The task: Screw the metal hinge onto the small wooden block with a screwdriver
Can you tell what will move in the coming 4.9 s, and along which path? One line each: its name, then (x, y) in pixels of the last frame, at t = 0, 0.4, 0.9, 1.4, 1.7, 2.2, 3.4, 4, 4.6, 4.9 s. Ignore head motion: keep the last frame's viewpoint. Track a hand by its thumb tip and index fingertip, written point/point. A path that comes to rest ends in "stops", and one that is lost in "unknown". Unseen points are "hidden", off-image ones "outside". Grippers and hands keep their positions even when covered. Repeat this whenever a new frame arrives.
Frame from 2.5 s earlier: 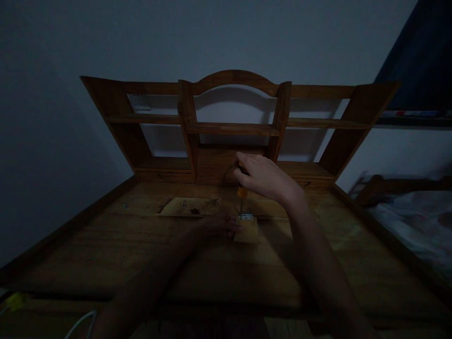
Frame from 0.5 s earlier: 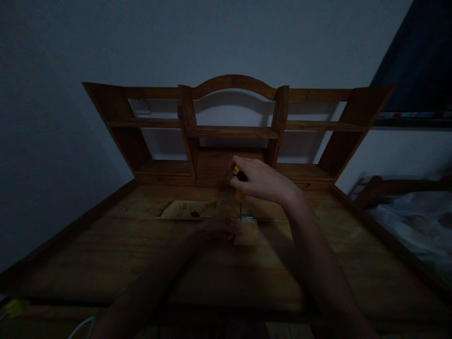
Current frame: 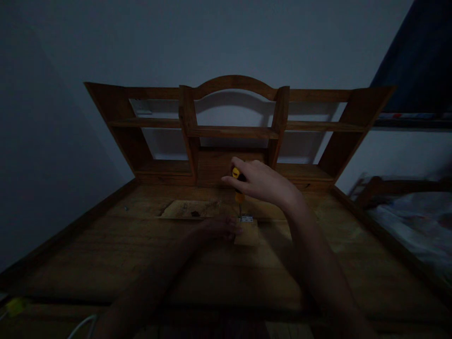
right hand: (228, 179)/(234, 174) (227, 173)/(236, 172) (231, 174)/(236, 169) (234, 175)/(232, 171) (234, 173)/(237, 167) (235, 172)/(237, 170) (233, 175)/(236, 169) (232, 176)/(235, 172) (232, 178)/(235, 171) (233, 182)/(232, 176)

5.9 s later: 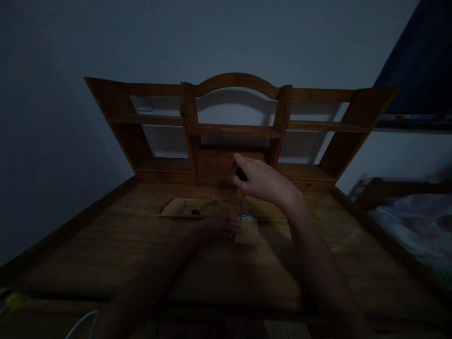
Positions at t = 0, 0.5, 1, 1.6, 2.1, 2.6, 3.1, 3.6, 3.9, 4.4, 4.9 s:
right hand: (236, 177)/(235, 169) (233, 180)/(235, 172) (232, 177)/(234, 170) (233, 178)/(236, 170) (236, 180)/(237, 173) (234, 180)/(235, 170) (238, 176)/(238, 171) (235, 171)/(242, 166) (237, 171)/(239, 168) (236, 170)/(242, 164) (236, 171)/(242, 164)

